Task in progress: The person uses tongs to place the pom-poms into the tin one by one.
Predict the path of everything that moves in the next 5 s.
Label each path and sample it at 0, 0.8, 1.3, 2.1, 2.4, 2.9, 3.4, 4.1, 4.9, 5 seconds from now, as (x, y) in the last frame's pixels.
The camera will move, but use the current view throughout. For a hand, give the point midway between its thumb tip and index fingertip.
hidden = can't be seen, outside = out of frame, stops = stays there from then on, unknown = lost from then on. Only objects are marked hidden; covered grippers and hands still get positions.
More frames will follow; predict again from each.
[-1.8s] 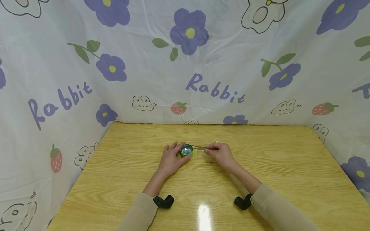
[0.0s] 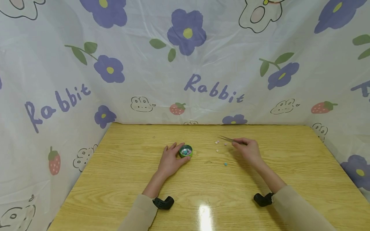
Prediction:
metal tweezers: (232, 140) (239, 146) (240, 147) (239, 147) (240, 147) (240, 147) (234, 144) (217, 144) (208, 150) (207, 150)
pale pink pom-pom: (225, 144) (225, 144) (225, 144) (225, 145) (226, 144) (226, 144) (220, 141) (203, 141) (194, 148) (193, 148)
right hand: (227, 141) (233, 146) (233, 147) (233, 148) (233, 148) (233, 148) (228, 145) (212, 145) (203, 151) (203, 151)

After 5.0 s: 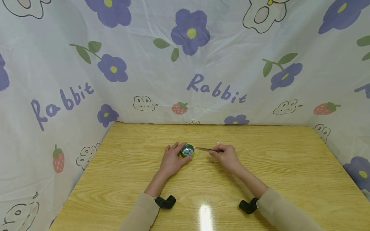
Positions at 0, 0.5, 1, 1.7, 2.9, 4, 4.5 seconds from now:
metal tweezers: (209, 150) (206, 151) (206, 151) (211, 149) (229, 143) (232, 144) (232, 145)
right hand: (204, 151) (202, 152) (201, 152) (206, 150) (223, 143) (226, 145) (226, 146)

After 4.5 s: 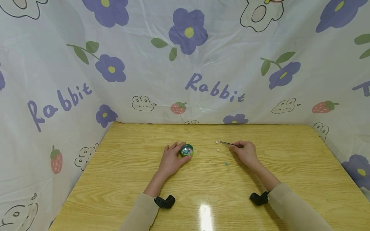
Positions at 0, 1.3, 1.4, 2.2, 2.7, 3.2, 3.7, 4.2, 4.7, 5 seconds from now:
metal tweezers: (231, 144) (229, 143) (227, 143) (216, 144) (209, 147) (204, 149) (206, 148) (211, 147) (220, 144) (224, 143)
pink pom-pom: (217, 142) (216, 140) (214, 139) (202, 142) (195, 145) (190, 148) hidden hidden hidden hidden
right hand: (225, 145) (222, 144) (221, 143) (210, 146) (203, 148) (198, 150) (200, 149) (205, 149) (214, 145) (218, 144)

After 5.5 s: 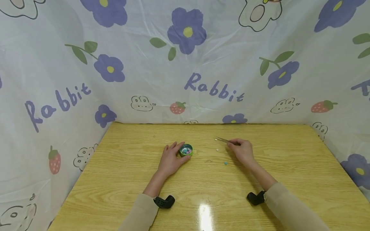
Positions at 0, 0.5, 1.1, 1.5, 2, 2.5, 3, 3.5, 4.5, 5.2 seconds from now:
metal tweezers: (228, 141) (228, 142) (228, 143) (228, 143) (227, 143) (224, 142) (218, 143) (212, 145) (204, 151) (204, 150)
pale yellow pom-pom: (216, 139) (216, 139) (216, 139) (216, 140) (215, 140) (211, 139) (205, 140) (198, 142) (190, 149) hidden
right hand: (222, 142) (223, 143) (222, 143) (222, 144) (222, 144) (218, 143) (213, 145) (206, 147) (199, 152) (198, 152)

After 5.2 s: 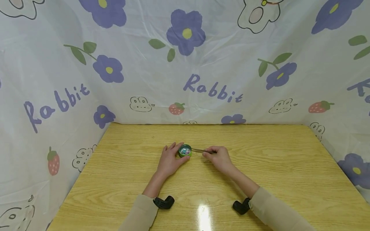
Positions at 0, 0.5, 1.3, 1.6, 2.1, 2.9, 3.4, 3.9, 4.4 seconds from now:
metal tweezers: (203, 151) (204, 151) (215, 149) (220, 150) (230, 152) stops
right hand: (198, 152) (199, 152) (209, 150) (215, 151) (224, 153) stops

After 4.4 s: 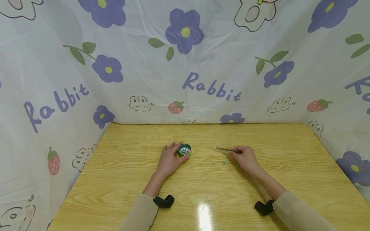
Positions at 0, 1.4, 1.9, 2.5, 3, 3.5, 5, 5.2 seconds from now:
metal tweezers: (228, 150) (211, 143) (206, 141) (204, 147) (203, 149) (206, 147) (229, 150) (232, 150)
cream pom-pom: (214, 148) (197, 142) (193, 142) (190, 147) hidden hidden hidden hidden
right hand: (223, 151) (206, 145) (201, 144) (199, 149) (198, 150) (201, 148) (223, 150) (226, 151)

